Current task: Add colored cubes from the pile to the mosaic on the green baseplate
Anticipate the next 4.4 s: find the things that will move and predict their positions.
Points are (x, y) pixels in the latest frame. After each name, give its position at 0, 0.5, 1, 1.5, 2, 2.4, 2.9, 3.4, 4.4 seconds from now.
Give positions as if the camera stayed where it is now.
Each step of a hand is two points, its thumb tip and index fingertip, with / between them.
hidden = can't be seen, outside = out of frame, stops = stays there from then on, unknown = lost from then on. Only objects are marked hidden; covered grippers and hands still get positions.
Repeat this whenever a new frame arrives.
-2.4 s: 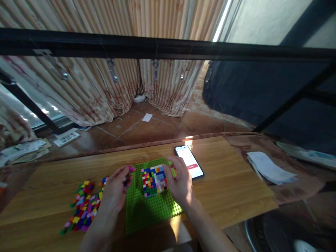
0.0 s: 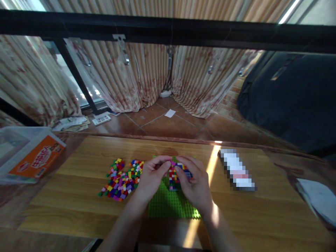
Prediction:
magenta brick: (173, 163) (172, 163) (184, 162) (174, 163) stops
left hand: (173, 163)/(173, 160) (175, 166)/(176, 162) (165, 161)/(166, 158) (169, 161)/(173, 161) (173, 161)/(175, 162) (173, 161)/(176, 164) (173, 161)/(176, 163) (173, 161)/(175, 163) (147, 149)/(160, 150)
right hand: (178, 168)/(175, 159) (178, 166)/(174, 162) (190, 164)/(187, 163) (178, 162)/(175, 162) (178, 163)/(174, 163) (178, 163)/(173, 163) (178, 160)/(173, 162) (178, 160)/(173, 164) (182, 158)/(178, 157)

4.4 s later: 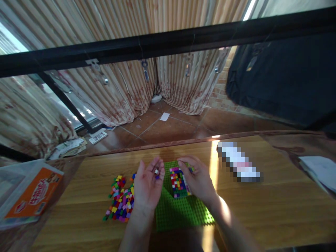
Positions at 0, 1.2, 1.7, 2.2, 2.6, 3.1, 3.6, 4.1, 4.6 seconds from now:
purple cube: (157, 177) hidden (181, 169) (179, 169) (180, 169) (179, 170) hidden hidden hidden
white cube: (156, 172) (155, 174) (159, 177) (159, 176) (159, 175) (159, 173) (164, 170) (188, 164) (182, 168)
left hand: (145, 161)/(158, 159) (150, 163)/(158, 163) (162, 165)/(165, 166) (166, 166)/(168, 167) (166, 166)/(168, 167) (151, 160)/(163, 159) (151, 164)/(167, 156) (146, 165)/(145, 162) (138, 177)/(140, 174)
right hand: (181, 162)/(177, 162) (184, 163)/(182, 162) (181, 167)/(178, 167) (181, 168)/(178, 169) (181, 168)/(177, 172) (186, 164)/(182, 161) (168, 172)/(164, 169) (191, 166)/(188, 163) (185, 168)/(180, 168)

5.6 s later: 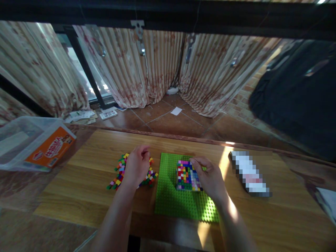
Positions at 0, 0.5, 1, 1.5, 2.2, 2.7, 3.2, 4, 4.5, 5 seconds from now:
blue cube: hidden (164, 156) (177, 163) (188, 164) (194, 163) (194, 164) (194, 164) (194, 164) (194, 164) hidden
left hand: (147, 153)/(150, 148) (166, 154)/(165, 150) (177, 159)/(177, 154) (181, 161)/(185, 158) (145, 159)/(148, 156) (145, 160)/(150, 161) (146, 161)/(151, 160) (147, 161)/(151, 162) (153, 157)/(156, 159) (187, 170)/(186, 168)
right hand: (192, 160)/(189, 163) (193, 161)/(188, 162) (186, 170)/(183, 164) (192, 167)/(188, 163) (198, 163)/(193, 162) (197, 164)/(192, 164) (197, 166)/(194, 162) (199, 164)/(196, 162) (203, 162)/(199, 160) (190, 171)/(186, 167)

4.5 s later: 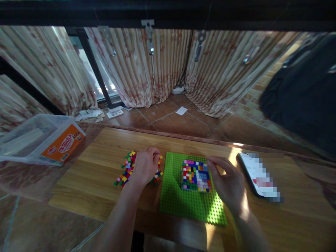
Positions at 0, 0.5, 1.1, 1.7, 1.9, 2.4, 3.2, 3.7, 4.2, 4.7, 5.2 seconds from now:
red cube: hidden (193, 164) (206, 163) (205, 163) (205, 164) (205, 164) hidden hidden hidden hidden hidden
yellow cube: hidden hidden hidden hidden hidden hidden hidden (190, 163) (215, 159) (207, 164) (206, 163)
left hand: (159, 155)/(161, 157) (194, 170)/(192, 167) (184, 159)/(184, 161) (181, 160)/(183, 160) (182, 160)/(184, 161) (155, 156)/(158, 154) (175, 157)/(177, 154) (191, 163)/(192, 163) (170, 155)/(171, 154) (147, 157)/(149, 158) (146, 158)/(150, 159)
right hand: (210, 163)/(206, 160) (197, 170)/(192, 166) (212, 162)/(208, 162) (208, 164)/(204, 163) (208, 164)/(203, 164) (206, 167)/(204, 163) (212, 164)/(209, 160) (194, 168)/(190, 164) (219, 161)/(215, 159) (210, 163)/(205, 163) (209, 164)/(204, 163)

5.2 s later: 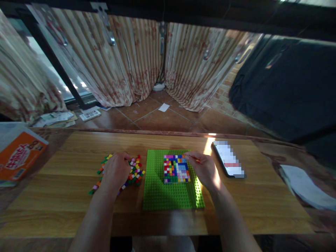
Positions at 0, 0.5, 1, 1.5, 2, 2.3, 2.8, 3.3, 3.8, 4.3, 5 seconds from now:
yellow cube: hidden hidden hidden hidden hidden hidden hidden (158, 161) (165, 160) stops
left hand: (126, 160)/(131, 160) (125, 160)/(129, 161) (130, 164)/(135, 163) (131, 160)/(135, 160) (107, 161)/(109, 157) (111, 160)/(114, 158) (116, 160)/(119, 160) (158, 162)/(164, 161) (163, 162)/(168, 161) (165, 160)/(168, 150) (162, 161)/(166, 150)
right hand: (186, 156)/(183, 156) (189, 155)/(185, 151) (192, 153)/(189, 152) (190, 154)/(189, 153) (186, 155)/(185, 156) (185, 155)/(185, 156) (185, 155)/(183, 155) (186, 154)/(183, 155) (186, 154)/(182, 154) (187, 154)/(183, 154) (170, 156)/(171, 151)

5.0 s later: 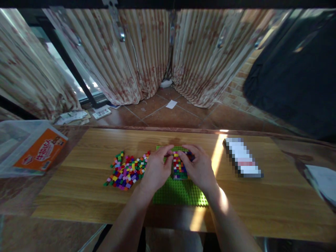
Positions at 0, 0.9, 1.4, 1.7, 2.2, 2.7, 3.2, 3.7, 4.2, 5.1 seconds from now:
pink cube: hidden hidden hidden hidden hidden (165, 156) (175, 155) (183, 154) (176, 153) (177, 156)
left hand: (171, 157)/(175, 146) (173, 155)/(174, 148) (141, 153)/(146, 149) (147, 156)/(151, 155) (148, 157)/(152, 158) (164, 150)/(166, 149) (177, 154)/(177, 154) (168, 151)/(170, 149) (173, 154)/(178, 152) (158, 153)/(163, 150)
right hand: (180, 151)/(180, 147) (177, 152)/(177, 152) (188, 151)/(187, 150) (189, 151)/(188, 150) (188, 152)/(188, 151) (186, 155)/(182, 152) (177, 160)/(173, 157) (185, 154)/(182, 154) (180, 154)/(180, 154) (180, 156)/(180, 154)

